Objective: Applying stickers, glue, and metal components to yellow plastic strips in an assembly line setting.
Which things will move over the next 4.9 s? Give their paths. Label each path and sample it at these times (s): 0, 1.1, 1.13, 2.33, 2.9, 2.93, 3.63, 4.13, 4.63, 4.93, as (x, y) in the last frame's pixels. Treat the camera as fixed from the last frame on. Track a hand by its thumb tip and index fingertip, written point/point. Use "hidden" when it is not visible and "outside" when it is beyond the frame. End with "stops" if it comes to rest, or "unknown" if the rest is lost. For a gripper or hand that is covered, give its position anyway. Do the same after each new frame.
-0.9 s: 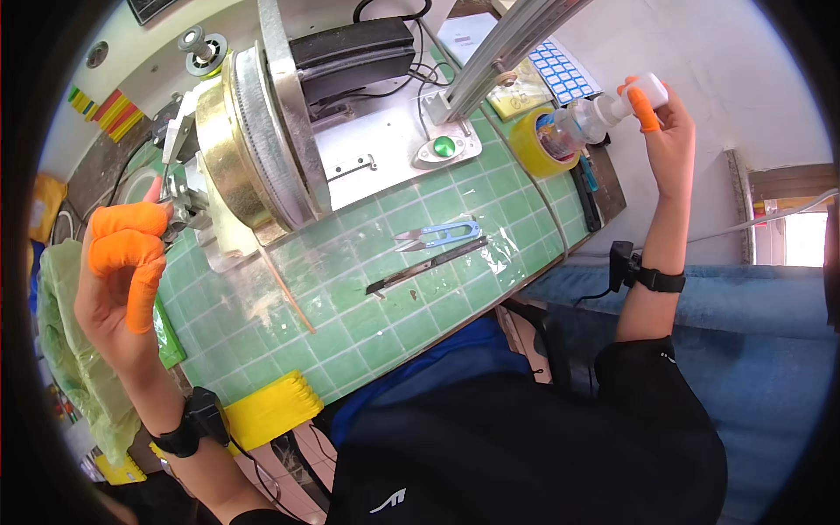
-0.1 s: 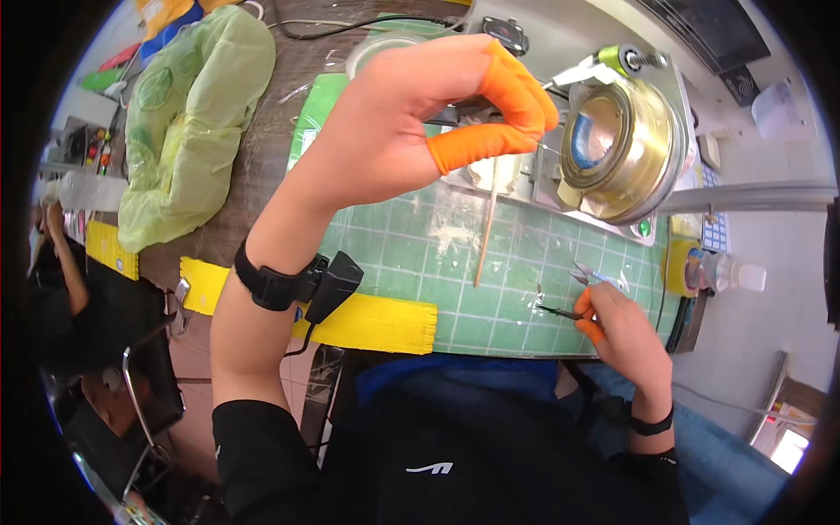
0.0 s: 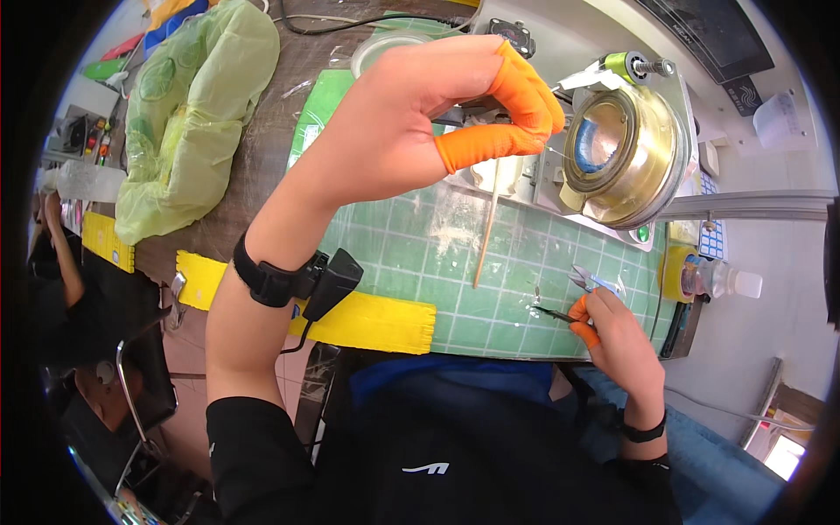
black tweezers: (570, 319) (771, 264) (784, 246) (703, 191) (574, 304) stops
thin metal wire: (554, 151) (555, 146) (554, 146) (547, 160) hidden hidden hidden hidden (217, 435) hidden
left hand: (518, 146)/(524, 129) (526, 147)/(524, 127) (528, 147)/(526, 127) (523, 149)/(521, 129) (525, 148)/(526, 129) (529, 153)/(533, 132) (150, 264)/(118, 242) unknown
right hand: (581, 331)/(585, 318) (804, 325)/(796, 270) (817, 289)/(806, 232) (672, 181)/(653, 148) (601, 307)/(611, 291) (606, 300)/(620, 284) (715, 273)/(726, 256) (333, 350)/(358, 286) (234, 482)/(222, 393) (242, 462)/(229, 416)

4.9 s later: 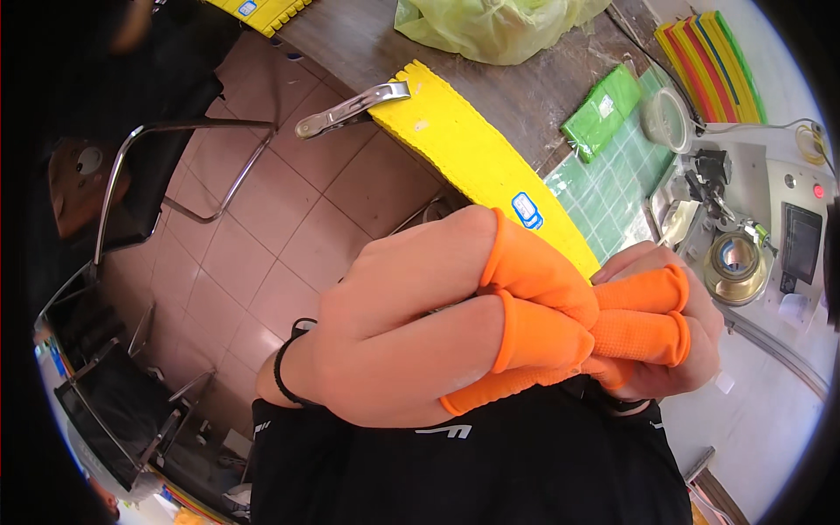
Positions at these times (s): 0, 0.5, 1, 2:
left hand: (552, 353)/(560, 345) (525, 351)/(549, 332) (507, 334)/(523, 307) (338, 189)/(358, 160)
right hand: (540, 384)/(585, 318) (549, 344)/(585, 344) (552, 333)/(579, 318) (547, 287)/(548, 207)

